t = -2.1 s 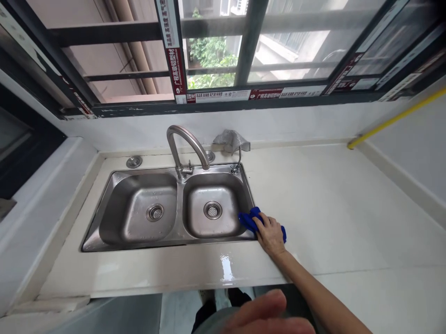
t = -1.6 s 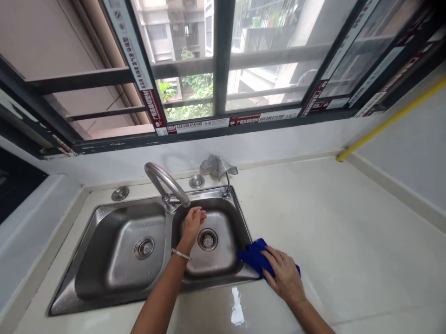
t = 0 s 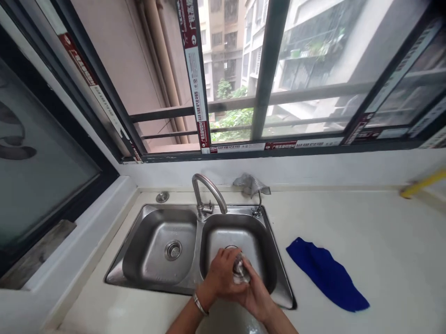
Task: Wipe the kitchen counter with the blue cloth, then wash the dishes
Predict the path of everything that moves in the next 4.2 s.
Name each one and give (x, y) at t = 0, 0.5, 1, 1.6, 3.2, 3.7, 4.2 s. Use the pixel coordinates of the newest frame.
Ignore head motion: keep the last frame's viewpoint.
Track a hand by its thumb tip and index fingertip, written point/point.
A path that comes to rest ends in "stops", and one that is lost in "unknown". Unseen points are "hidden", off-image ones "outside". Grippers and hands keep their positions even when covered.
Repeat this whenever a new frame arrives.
round metal sink stopper: (240, 270) (229, 230) (221, 224) (223, 224) hidden (225, 227) (230, 231)
left hand: (246, 290)/(241, 251) (208, 211)/(208, 202) (212, 202)/(214, 203) stops
right hand: (240, 259)/(227, 261) (231, 226)/(224, 226) (228, 216)/(221, 212) (230, 217)/(223, 213) unknown

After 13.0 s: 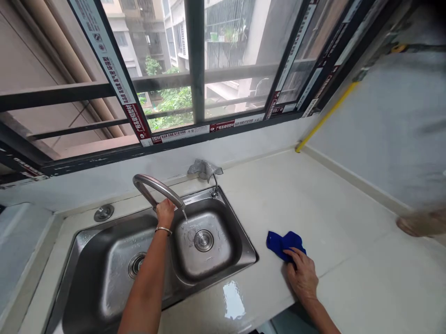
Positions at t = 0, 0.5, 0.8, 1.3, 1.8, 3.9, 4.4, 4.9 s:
blue cloth: (286, 246) (287, 246) (287, 246) (285, 247) (286, 244) (379, 264) (388, 224) (332, 171)
curved steel faucet: (155, 185) (157, 185) (158, 185) (152, 194) hidden hidden hidden hidden
right hand: (292, 265)/(285, 253) (291, 264)/(285, 253) (290, 264)/(284, 252) (288, 263)/(283, 251) (287, 260)/(283, 244) (384, 286)/(376, 265) (361, 222)/(382, 219) (313, 170)/(326, 167)

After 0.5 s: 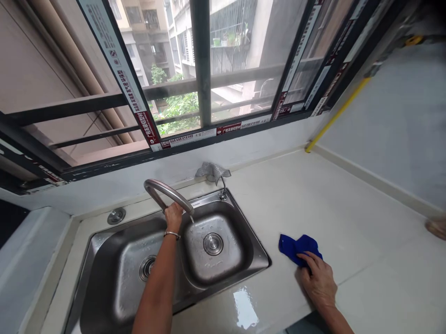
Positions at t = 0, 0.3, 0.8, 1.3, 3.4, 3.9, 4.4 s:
blue cloth: (300, 250) (300, 249) (298, 250) (299, 247) (405, 269) (412, 226) (345, 169)
curved steel faucet: (166, 188) (167, 188) (163, 197) hidden hidden hidden hidden
right hand: (305, 268)/(298, 256) (304, 268)/(297, 256) (302, 267)/(296, 254) (301, 264)/(296, 247) (412, 293)/(401, 270) (381, 223)/(405, 220) (324, 170)/(338, 166)

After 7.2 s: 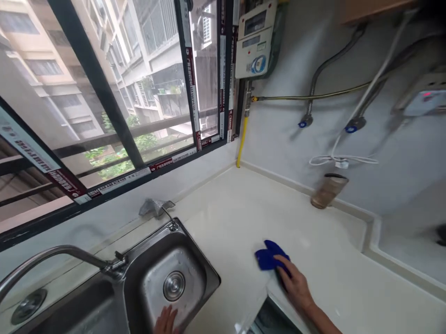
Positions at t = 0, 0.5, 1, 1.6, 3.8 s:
blue cloth: (272, 257) (333, 292) (217, 256) (259, 262) (218, 214)
right hand: (281, 269)/(275, 258) (323, 294)/(325, 278) (215, 266)/(210, 252) (261, 267)/(260, 254) (214, 220)/(217, 212)

